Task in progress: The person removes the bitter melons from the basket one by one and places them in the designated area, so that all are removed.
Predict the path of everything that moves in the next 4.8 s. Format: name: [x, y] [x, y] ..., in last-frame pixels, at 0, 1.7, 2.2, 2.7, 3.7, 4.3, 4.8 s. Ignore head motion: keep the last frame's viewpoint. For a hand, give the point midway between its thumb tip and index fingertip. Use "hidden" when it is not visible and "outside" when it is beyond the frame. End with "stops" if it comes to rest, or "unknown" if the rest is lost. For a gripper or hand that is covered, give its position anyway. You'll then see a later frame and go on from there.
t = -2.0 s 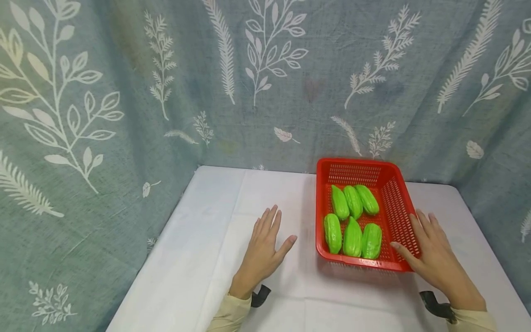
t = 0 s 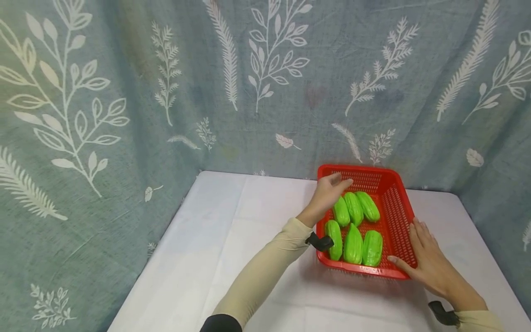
green bitter melon: [341, 211] hidden hidden [344, 204] [347, 203] [339, 200] [324, 201]

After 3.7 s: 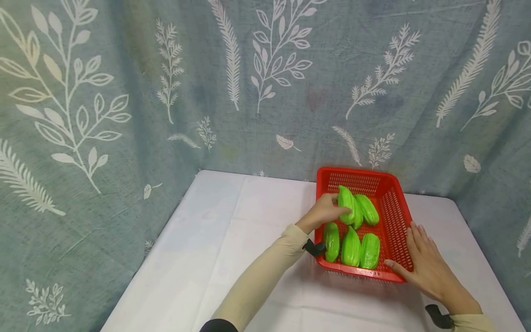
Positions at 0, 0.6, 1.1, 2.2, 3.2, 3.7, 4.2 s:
green bitter melon: [346, 205] [338, 202] [323, 203] [304, 204] [299, 213] stops
left hand: [340, 206] [326, 199] [310, 200] [290, 203] [285, 213] [284, 216] [284, 218]

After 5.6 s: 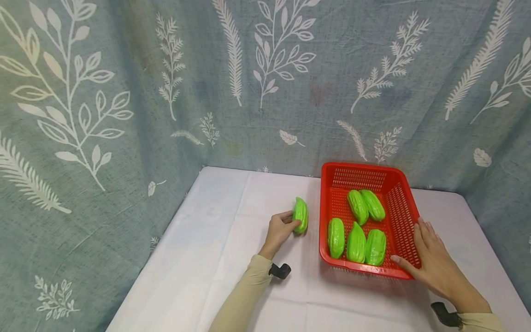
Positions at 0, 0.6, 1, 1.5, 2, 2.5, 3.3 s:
left hand: [288, 216] [278, 211] [271, 200] [279, 186] [302, 178] [325, 176] [339, 183]

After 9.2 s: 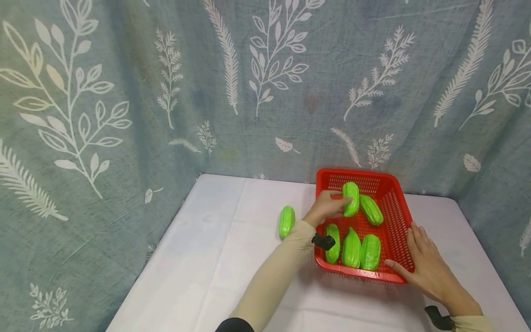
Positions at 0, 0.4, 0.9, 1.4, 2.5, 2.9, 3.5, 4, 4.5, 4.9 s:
green bitter melon: [350, 199] [339, 194] [313, 193] [293, 197] [272, 211] [273, 216] [273, 218] stops
left hand: [338, 196] [325, 192] [300, 191] [280, 195] [258, 209] [259, 213] [260, 214] [261, 215] stops

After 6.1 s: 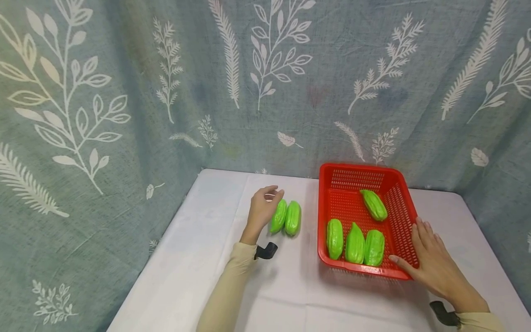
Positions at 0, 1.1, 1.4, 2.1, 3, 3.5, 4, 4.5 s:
left hand: [270, 189] [325, 176] [335, 176] [345, 185] [351, 197] [355, 201] [361, 204] [365, 206]

